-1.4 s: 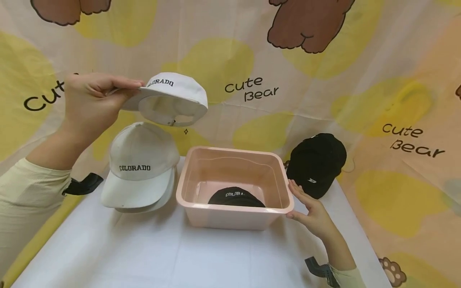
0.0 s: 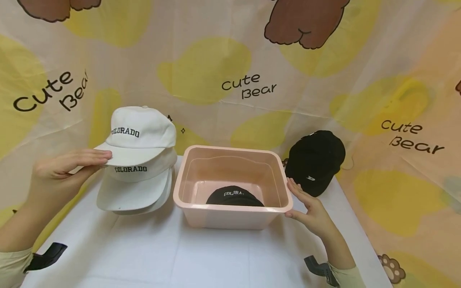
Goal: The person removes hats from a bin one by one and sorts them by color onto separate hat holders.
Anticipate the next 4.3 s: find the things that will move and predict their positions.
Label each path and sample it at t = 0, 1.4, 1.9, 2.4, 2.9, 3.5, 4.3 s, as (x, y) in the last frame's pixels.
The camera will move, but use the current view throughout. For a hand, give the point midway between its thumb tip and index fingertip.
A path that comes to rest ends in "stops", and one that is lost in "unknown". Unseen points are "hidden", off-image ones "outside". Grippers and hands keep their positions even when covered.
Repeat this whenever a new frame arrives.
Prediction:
white COLORADO cap: (138, 135) (134, 157) stops
left hand: (102, 162) (106, 200) (110, 204) (116, 187) (141, 185) (168, 187) (180, 191)

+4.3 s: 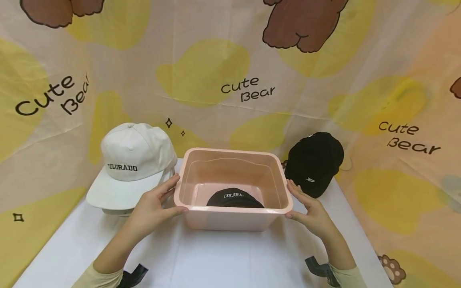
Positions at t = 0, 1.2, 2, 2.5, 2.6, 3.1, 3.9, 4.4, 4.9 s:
black COLORADO cap: (234, 198) (234, 198) (234, 198) (234, 198) (234, 198) (234, 198) (236, 197) (238, 193) (238, 179)
right hand: (284, 200) (285, 200) (279, 181) (257, 179) (254, 179) (242, 190) (241, 195) (244, 183) (257, 165)

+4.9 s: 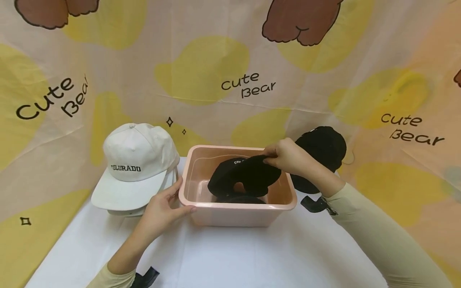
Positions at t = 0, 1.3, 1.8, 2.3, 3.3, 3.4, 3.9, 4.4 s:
black COLORADO cap: (241, 176) (253, 149) (268, 127) (293, 108) (326, 102) (328, 103) (333, 109) (333, 117)
right hand: (260, 162) (292, 140) (311, 125) (337, 111) (363, 108) (365, 110) (370, 122) (364, 136)

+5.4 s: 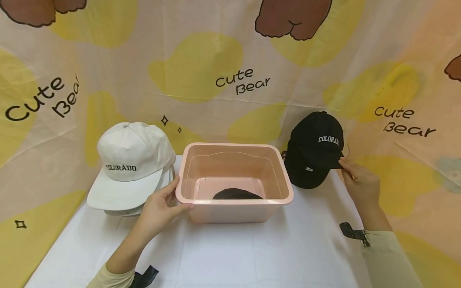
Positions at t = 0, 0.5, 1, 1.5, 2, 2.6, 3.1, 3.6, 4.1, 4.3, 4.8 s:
black COLORADO cap: (318, 138) (317, 144) (316, 145) (308, 149) stops
right hand: (340, 162) (335, 173) (333, 177) (334, 170) (319, 159) (279, 157) (254, 168) (236, 181) (230, 193) (231, 197) (233, 198)

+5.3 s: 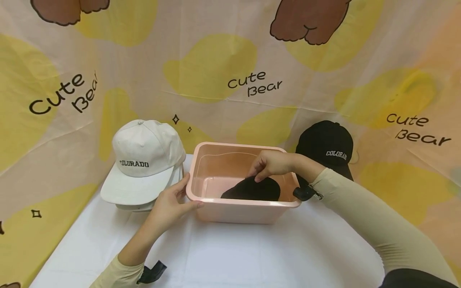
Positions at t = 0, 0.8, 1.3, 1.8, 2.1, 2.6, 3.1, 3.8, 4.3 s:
plain black cap: (252, 190) (257, 176) (264, 162) (276, 145) (287, 133) (311, 112) (334, 96) (343, 98) (339, 107)
right hand: (249, 182) (265, 154) (280, 137) (300, 120) (317, 108) (346, 91) (372, 77) (379, 85) (371, 100)

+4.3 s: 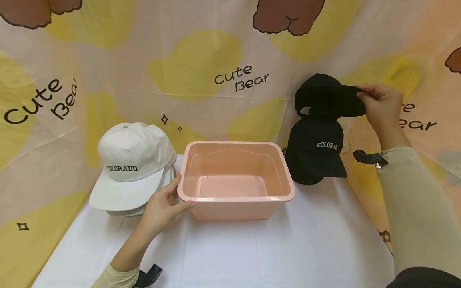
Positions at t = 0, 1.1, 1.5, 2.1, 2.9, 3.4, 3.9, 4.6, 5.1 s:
plain black cap: (326, 97) (321, 111) (321, 125) (322, 134) (323, 140) stops
right hand: (356, 89) (351, 128) (347, 144) (342, 156) (336, 169) (336, 169) (335, 169) (325, 170) (316, 174)

